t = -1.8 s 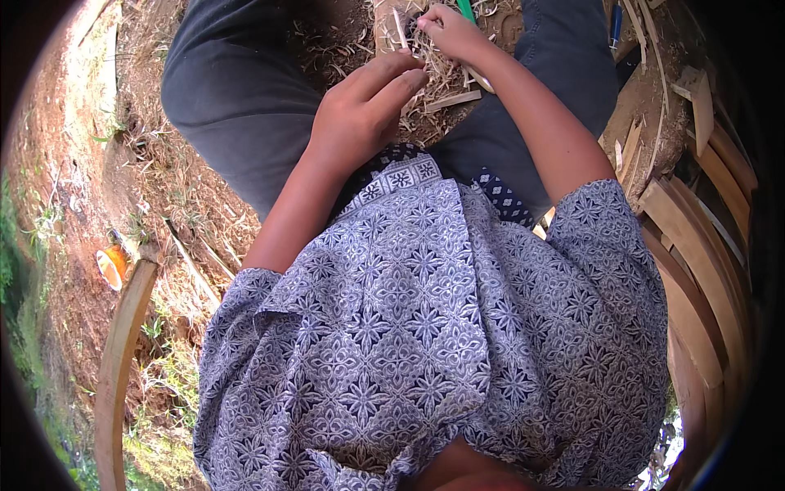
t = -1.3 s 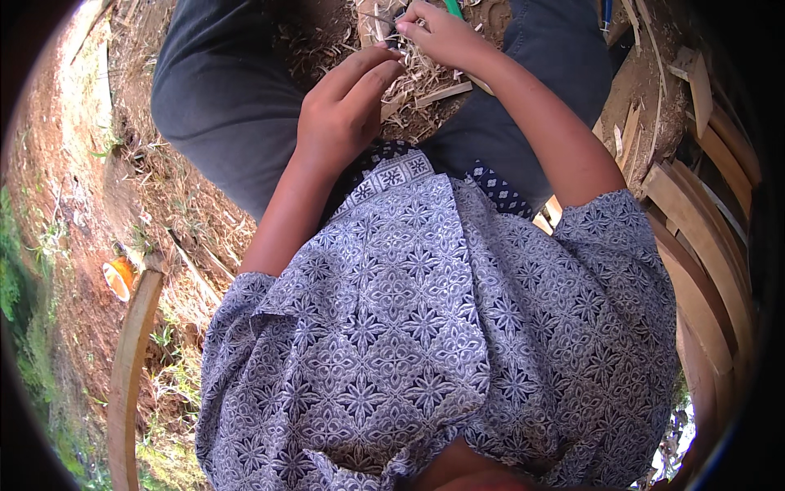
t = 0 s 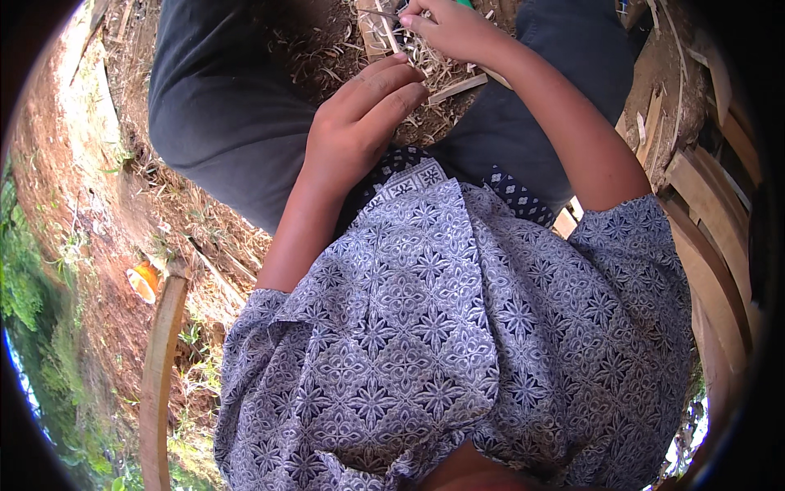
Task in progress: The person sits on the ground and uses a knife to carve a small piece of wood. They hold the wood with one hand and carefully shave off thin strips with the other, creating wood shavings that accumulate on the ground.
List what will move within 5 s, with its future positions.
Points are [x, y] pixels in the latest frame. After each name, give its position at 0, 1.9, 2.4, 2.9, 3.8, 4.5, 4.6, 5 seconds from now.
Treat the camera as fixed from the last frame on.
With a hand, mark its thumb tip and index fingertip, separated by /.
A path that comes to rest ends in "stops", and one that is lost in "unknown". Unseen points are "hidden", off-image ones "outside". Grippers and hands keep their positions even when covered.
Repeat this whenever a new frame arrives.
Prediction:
thin whittled wooden stick: [391, 34] [374, 50] [374, 48] [268, 36] outside [344, 72] [341, 95] [237, 157]
curved knife with wooden handle: [395, 16] [377, 23] [383, 18] [447, 43] outside stops
left hand: [398, 97]/[416, 87] [387, 117]/[394, 104] [386, 117]/[398, 105] [192, 109]/[186, 90] [188, 58]/[181, 19] [258, 183]/[279, 187] [278, 193]/[303, 203] [256, 214]/[262, 206]
right hand: [407, 17]/[407, 16] [388, 22]/[392, 21] [393, 20]/[399, 20] outside [609, 28]/outside [490, 7]/outside [451, 19]/[433, 4] [361, 5]/outside

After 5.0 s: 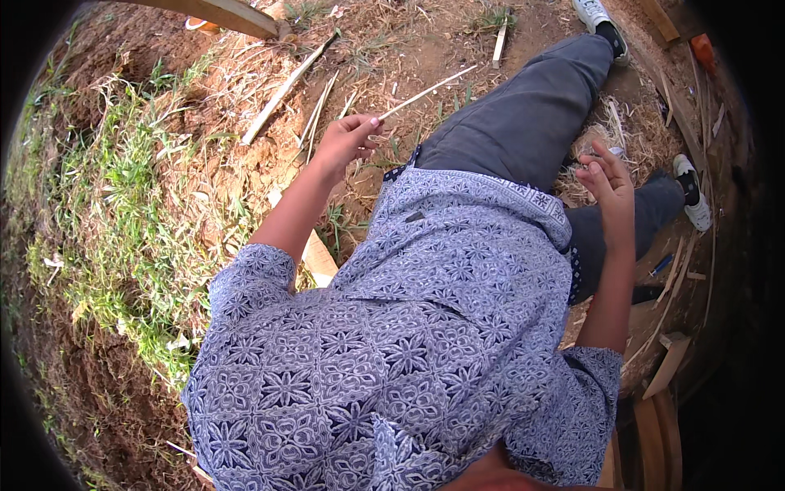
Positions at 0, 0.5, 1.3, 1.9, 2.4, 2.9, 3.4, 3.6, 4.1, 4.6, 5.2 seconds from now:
thin whittled wooden stick: [423, 93] [375, 112] [375, 112] [375, 112] hidden hidden hidden hidden hidden hidden hidden
flat wooden strip: [561, 239] [561, 239] [561, 239] [561, 239] [561, 239] [561, 239] [561, 239] [561, 239] [594, 225] [598, 231] [614, 121]
left hand: [376, 118]/[380, 124] [340, 143]/[336, 152] [307, 109]/[297, 113] [429, 63]/[417, 67] [604, 140]/[610, 146] [459, 77]/[472, 55] [422, 131]/[441, 112] [406, 124]/[428, 106] [583, 71]/[583, 74] [560, 188]/[577, 182] [598, 84]/[592, 76]
right hand: [594, 164]/[593, 142] [592, 183]/[583, 177] [520, 366]/[501, 354] [590, 233]/[579, 230] [523, 323]/[532, 326] [532, 322]/[544, 325] [544, 311]/[552, 315] [565, 297]/[575, 296] [574, 242]/[581, 232] [571, 257]/[576, 255] [618, 357]/[615, 339]

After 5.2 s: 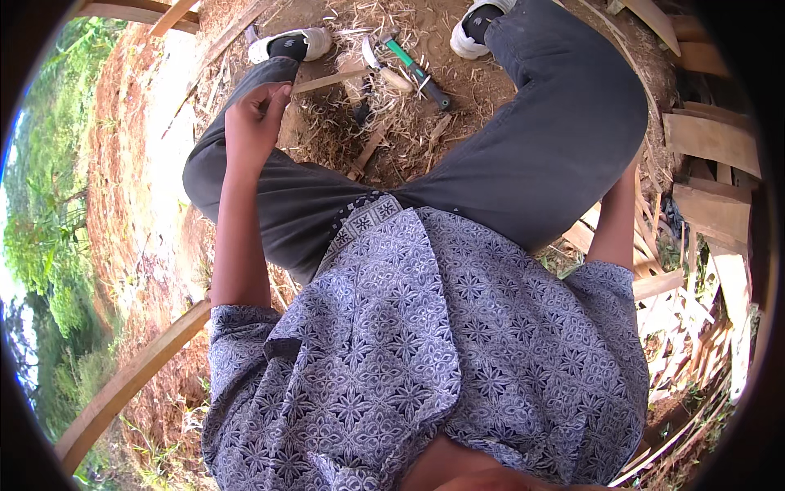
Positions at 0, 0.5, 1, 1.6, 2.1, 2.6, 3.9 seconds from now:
curved knife with wooden handle: [380, 69] [380, 69] [414, 74] [428, 38] [445, 15] [402, 16] [389, 119]
flat wooden strip: [323, 82] [335, 92] [343, 88] [355, 67] [389, 60] [378, 78] [347, 109]
left hand: [288, 90]/[285, 89] [313, 91]/[313, 80] [324, 95]/[321, 86] [286, 100]/[296, 107] [352, 132]/[356, 134] [367, 28]/[355, 15] [348, 139]/[338, 137]
right hand: [631, 106]/[611, 100] outside [425, 90]/[431, 74] [420, 54]/[428, 60] [412, 24]/[413, 29] [370, 46]/[382, 41] [400, 127]/[405, 119]

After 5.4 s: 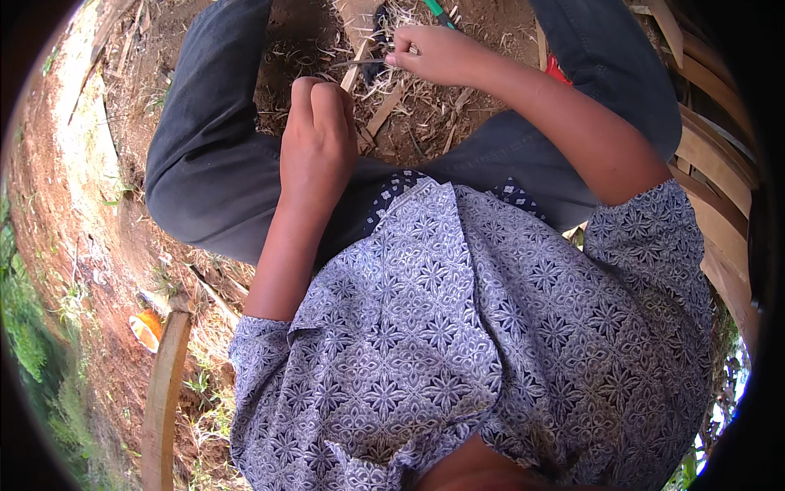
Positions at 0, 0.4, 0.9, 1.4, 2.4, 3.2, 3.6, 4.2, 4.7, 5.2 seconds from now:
curved knife with wooden handle: [381, 61] [374, 55] [381, 46] [382, 54] [381, 51] [369, 42] [384, 62] [381, 41] [382, 54] [374, 39]
flat wooden strip: [351, 76] [370, 65] [369, 64] [371, 62] [362, 69] [372, 68] [375, 71] [380, 66] stops
left hand: [345, 103]/[337, 99] [373, 99]/[364, 98] [370, 97]/[359, 101] [373, 95]/[366, 96] [362, 81]/[348, 79] [378, 81]/[361, 82] [378, 87]/[368, 82] [377, 96]/[379, 86] [373, 105]/[387, 90] [372, 105]/[388, 89]
right hand: [387, 60]/[408, 57] [383, 54]/[404, 52] [388, 50]/[407, 49] [390, 53]/[412, 54] [392, 54]/[409, 50] [374, 44]/[394, 45] [399, 59]/[421, 56] [396, 44]/[412, 49] [395, 54]/[411, 53] [387, 41]/[408, 44]

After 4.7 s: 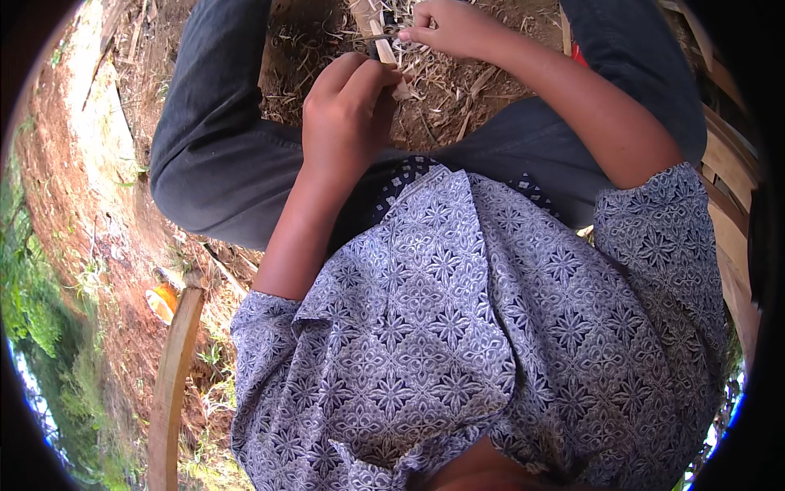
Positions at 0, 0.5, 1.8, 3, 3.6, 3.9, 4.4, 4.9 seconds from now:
curved knife with wooden handle: [392, 36] [384, 20] [379, 33] [350, 31] [358, 36] [354, 35] [357, 34] [342, 43]
flat wooden strip: [385, 53] [384, 52] [309, 33] [318, 21] [323, 23] [320, 28] [320, 30] [315, 37]
left hand: [378, 90]/[390, 76] [376, 90]/[391, 74] [305, 37]/[286, 31] [285, 23]/[287, 15] [289, 26]/[290, 22] [287, 32]/[288, 28] [279, 42]/[283, 37] [273, 57]/[279, 51]
right hand: [406, 35]/[423, 34] [397, 22]/[421, 24] [387, 49]/[391, 34] [351, 41]/[345, 29] [352, 46]/[346, 33] [350, 45]/[346, 32] [351, 49]/[346, 39] [350, 59]/[346, 46]

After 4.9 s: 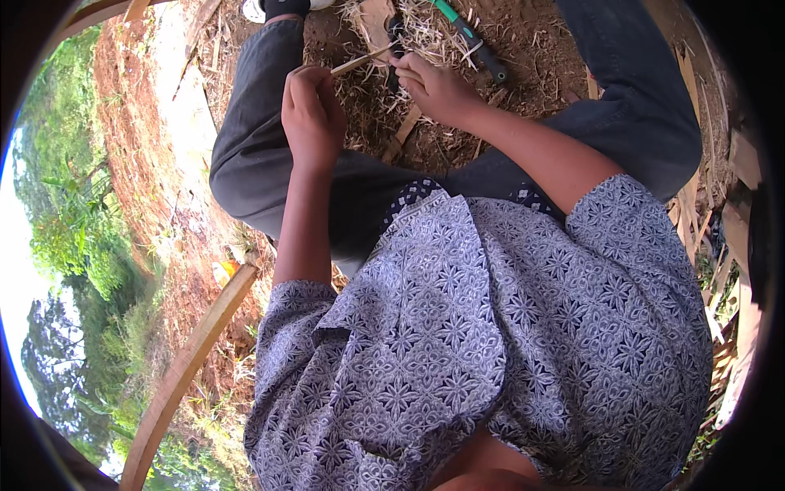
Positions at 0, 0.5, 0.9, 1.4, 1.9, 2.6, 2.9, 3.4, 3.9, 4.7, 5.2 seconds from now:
curved knife with wooden handle: [392, 65] [362, 70] [407, 68] [395, 74] [398, 74] [365, 78] [371, 80] [370, 74] [385, 74] [418, 80] [446, 68]
flat wooden strip: [356, 61] [348, 68] [353, 74] [356, 73] [355, 74] [363, 71] [353, 77] [354, 73] [358, 76] [372, 89] [410, 89]
left hand: [322, 80]/[324, 75] [323, 80]/[321, 76] [328, 89]/[326, 85] [328, 90]/[326, 86] [330, 88]/[328, 84] [341, 84]/[338, 80] [346, 78]/[331, 77] [350, 77]/[332, 76] [352, 77]/[333, 77] [364, 117]/[367, 113] [435, 140]/[447, 126]
right hand: [400, 80]/[399, 68] [392, 78]/[387, 65] [410, 80]/[411, 67] [404, 92]/[403, 78] [406, 96]/[402, 79] [401, 94]/[397, 80] [404, 96]/[399, 78] [403, 93]/[400, 77] [408, 91]/[407, 77] [432, 92]/[430, 80] [473, 83]/[457, 70]

